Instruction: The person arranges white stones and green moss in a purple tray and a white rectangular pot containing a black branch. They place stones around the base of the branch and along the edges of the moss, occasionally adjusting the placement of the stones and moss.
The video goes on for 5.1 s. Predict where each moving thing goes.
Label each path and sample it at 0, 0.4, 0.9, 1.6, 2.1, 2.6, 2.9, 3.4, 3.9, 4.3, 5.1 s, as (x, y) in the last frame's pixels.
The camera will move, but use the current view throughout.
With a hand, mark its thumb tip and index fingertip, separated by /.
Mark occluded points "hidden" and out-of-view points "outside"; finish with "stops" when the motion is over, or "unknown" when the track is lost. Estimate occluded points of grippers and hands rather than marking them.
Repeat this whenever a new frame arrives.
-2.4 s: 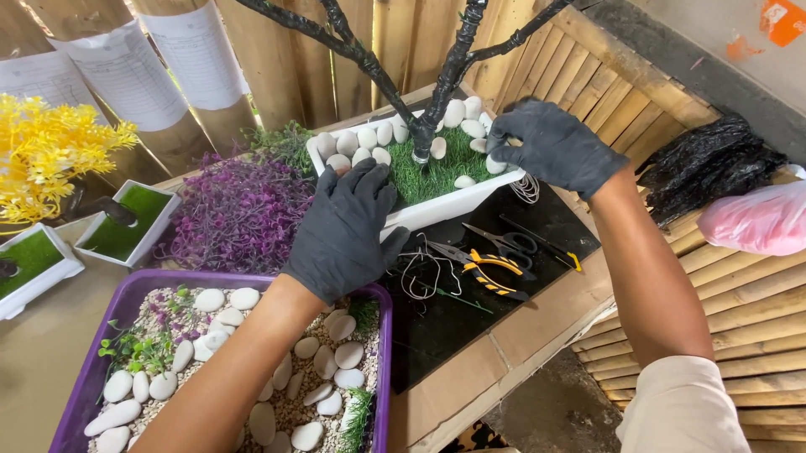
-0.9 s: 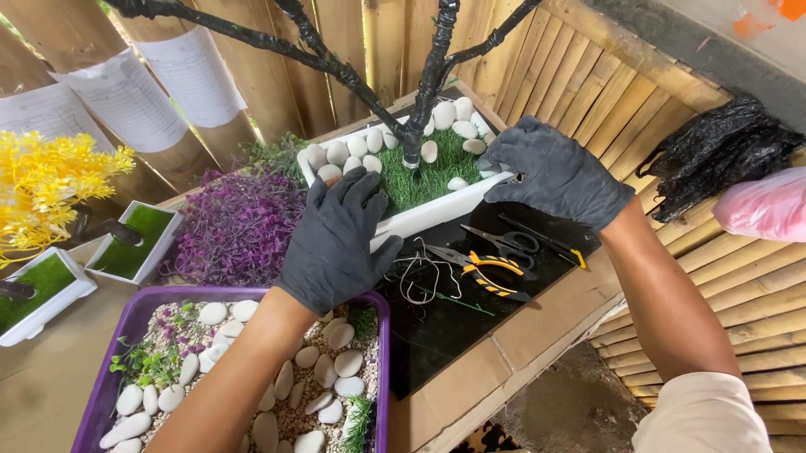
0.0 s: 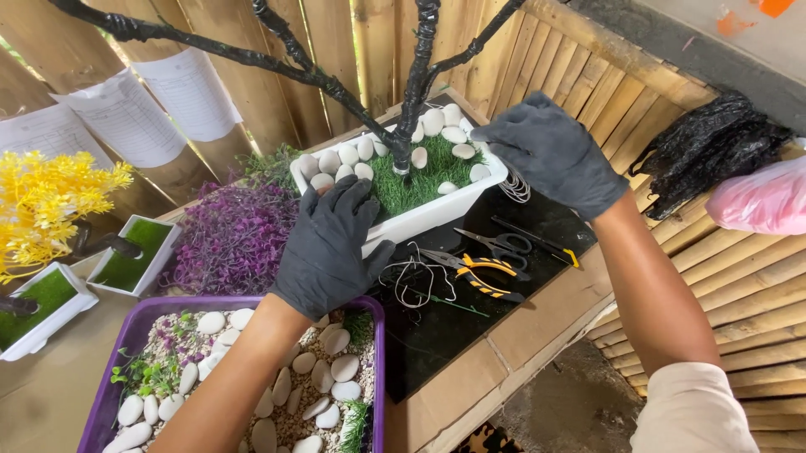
white oval pebble: (419, 157) (419, 157) (419, 157) (419, 157) (427, 146) (445, 148) (447, 147) (445, 145) (450, 134) stops
right hand: (485, 148)/(483, 138) (465, 152)/(474, 158) (454, 159)/(471, 151) (461, 158)/(460, 156) (419, 158)/(419, 145) (445, 153)/(435, 143) (455, 151)/(443, 142) (450, 150)/(447, 147) (448, 137)/(452, 129) (492, 127)/(473, 123) (463, 152)/(462, 147)

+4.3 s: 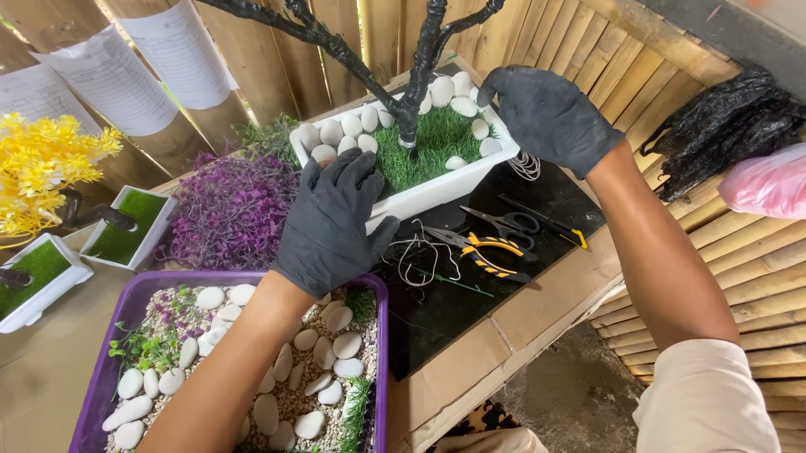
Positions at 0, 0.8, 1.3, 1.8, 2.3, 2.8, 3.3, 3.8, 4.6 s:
white oval pebble: (480, 128) (464, 124) (434, 135) (434, 135) (434, 135) (434, 135) (434, 135) (434, 135) (441, 135)
right hand: (506, 98)/(486, 93) (474, 125)/(472, 120) (470, 127)/(451, 121) (476, 124)/(471, 117) (472, 122)/(483, 119) (474, 113)/(480, 119) (468, 129)/(475, 116) (443, 165)/(444, 148) (439, 142)/(439, 124)

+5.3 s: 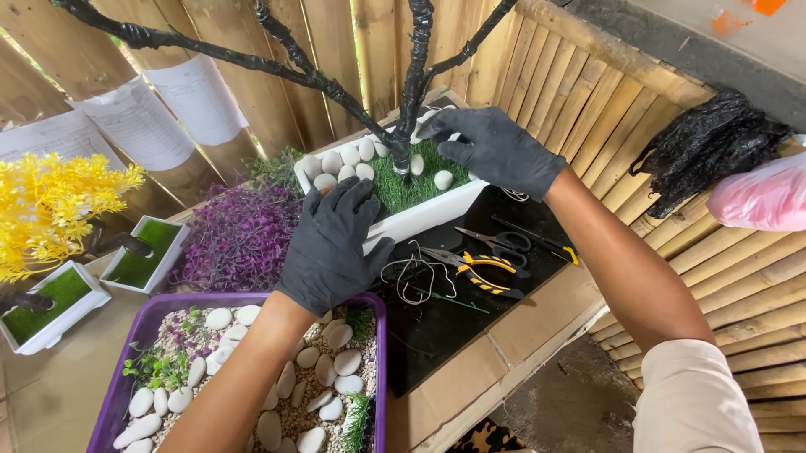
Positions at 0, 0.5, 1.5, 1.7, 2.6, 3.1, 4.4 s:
white oval pebble: (417, 165) (417, 165) (417, 165) (417, 165) (417, 165) (417, 165) (424, 145)
small white pebble: (443, 180) (445, 169) (459, 165) stops
right hand: (428, 149)/(425, 134) (450, 172)/(438, 149) (460, 165)/(464, 159) (465, 150)/(460, 145) (467, 169)/(456, 165) (462, 164)/(461, 160) (431, 149)/(427, 147)

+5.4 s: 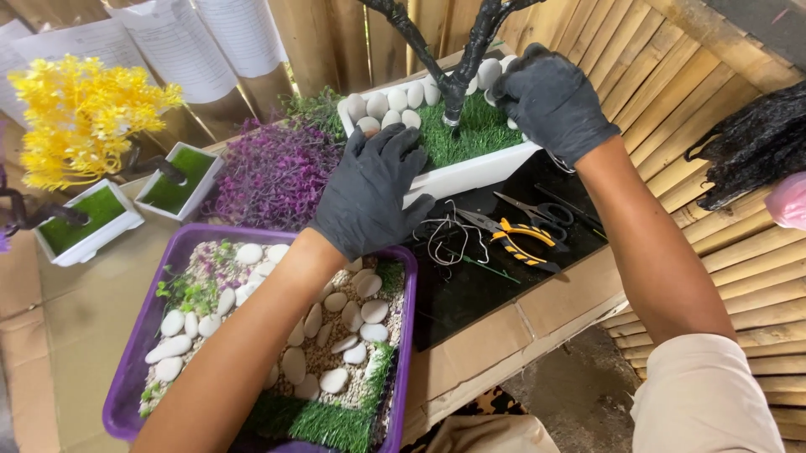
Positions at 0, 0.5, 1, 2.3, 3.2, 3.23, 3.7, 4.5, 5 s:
rounded white pebble: hidden (349, 262) (349, 262) (349, 262) (349, 262) (349, 262) (349, 262) (332, 269) (396, 214)
smooth white pebble: hidden hidden hidden (265, 279) (299, 289) (301, 286) hidden hidden hidden
left hand: (430, 199)/(420, 158) (311, 245)/(304, 258) (311, 289)/(326, 312) (271, 271)/(278, 265) (299, 295)/(305, 258) (295, 294)/(304, 255) (276, 286)/(284, 264) (299, 280)/(319, 293) (286, 317)/(292, 316)
right hand: (503, 102)/(493, 90) (421, 272)/(420, 257) (365, 288)/(374, 283) (335, 294)/(302, 274) (317, 311)/(314, 275) (313, 312)/(313, 273) (322, 284)/(331, 287) (319, 256)/(318, 259) unknown

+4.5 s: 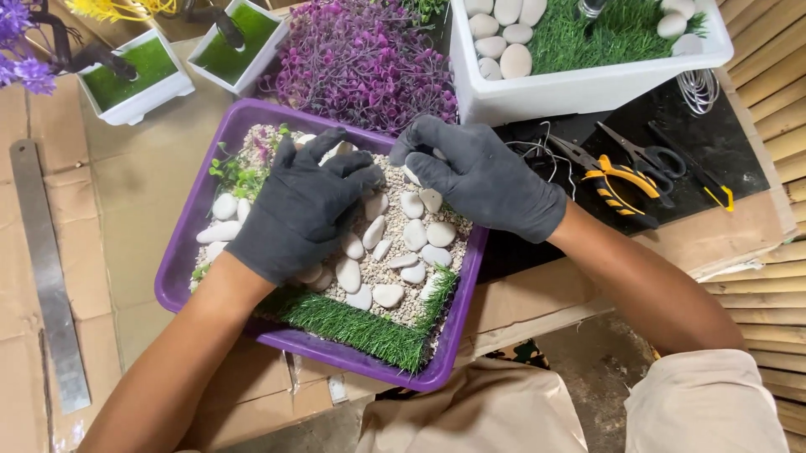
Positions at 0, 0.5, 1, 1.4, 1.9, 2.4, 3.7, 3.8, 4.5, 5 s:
rounded white pebble: (412, 174) (502, 119) (607, 56) (607, 56) (607, 56) (607, 56) (607, 56) hidden hidden hidden
left hand: (371, 181)/(387, 201) (348, 220)/(356, 220) (341, 212)/(346, 211) (339, 176)/(336, 163) (318, 185)/(312, 190) (330, 241)/(345, 222) (228, 228)/(227, 206) (231, 229)/(230, 206) (234, 246)/(210, 219) (222, 223)/(199, 218)

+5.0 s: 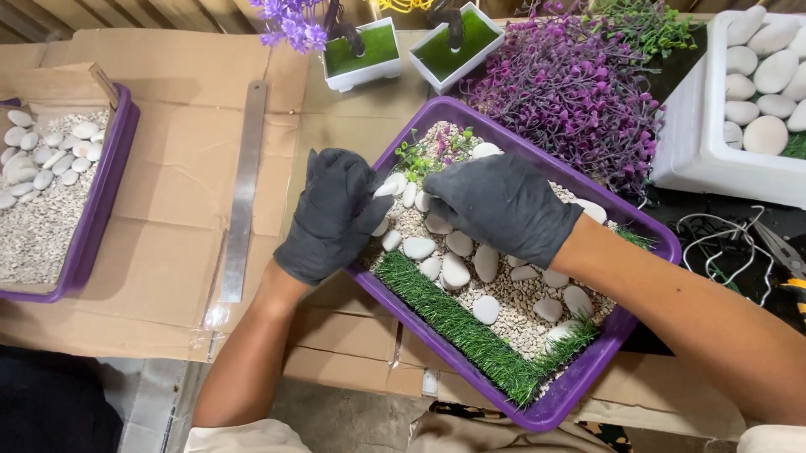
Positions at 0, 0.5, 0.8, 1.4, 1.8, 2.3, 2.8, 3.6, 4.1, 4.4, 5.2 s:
long strip of artificial grass: (453, 322) (453, 322) (453, 322) (453, 322) (453, 322) (453, 322) (453, 322) (453, 322) (453, 322) (449, 318) (459, 270)
left hand: (392, 199)/(377, 188) (385, 192)/(383, 180) (382, 201)/(385, 188) (383, 201)/(385, 182) (389, 185)/(387, 185) (368, 201)/(364, 207) (352, 221)/(349, 222) (392, 214)/(386, 208) (402, 247)/(387, 238) (390, 217)/(394, 207) (369, 175)/(390, 170)
right hand: (434, 204)/(445, 202) (430, 186)/(440, 178) (409, 183)/(421, 181) (407, 187)/(420, 181) (408, 155)/(423, 158) (439, 170)/(460, 172) (381, 243)/(397, 245) (421, 232)/(436, 218) (437, 272)/(459, 275) (449, 256)/(469, 258) (448, 254)/(466, 258)

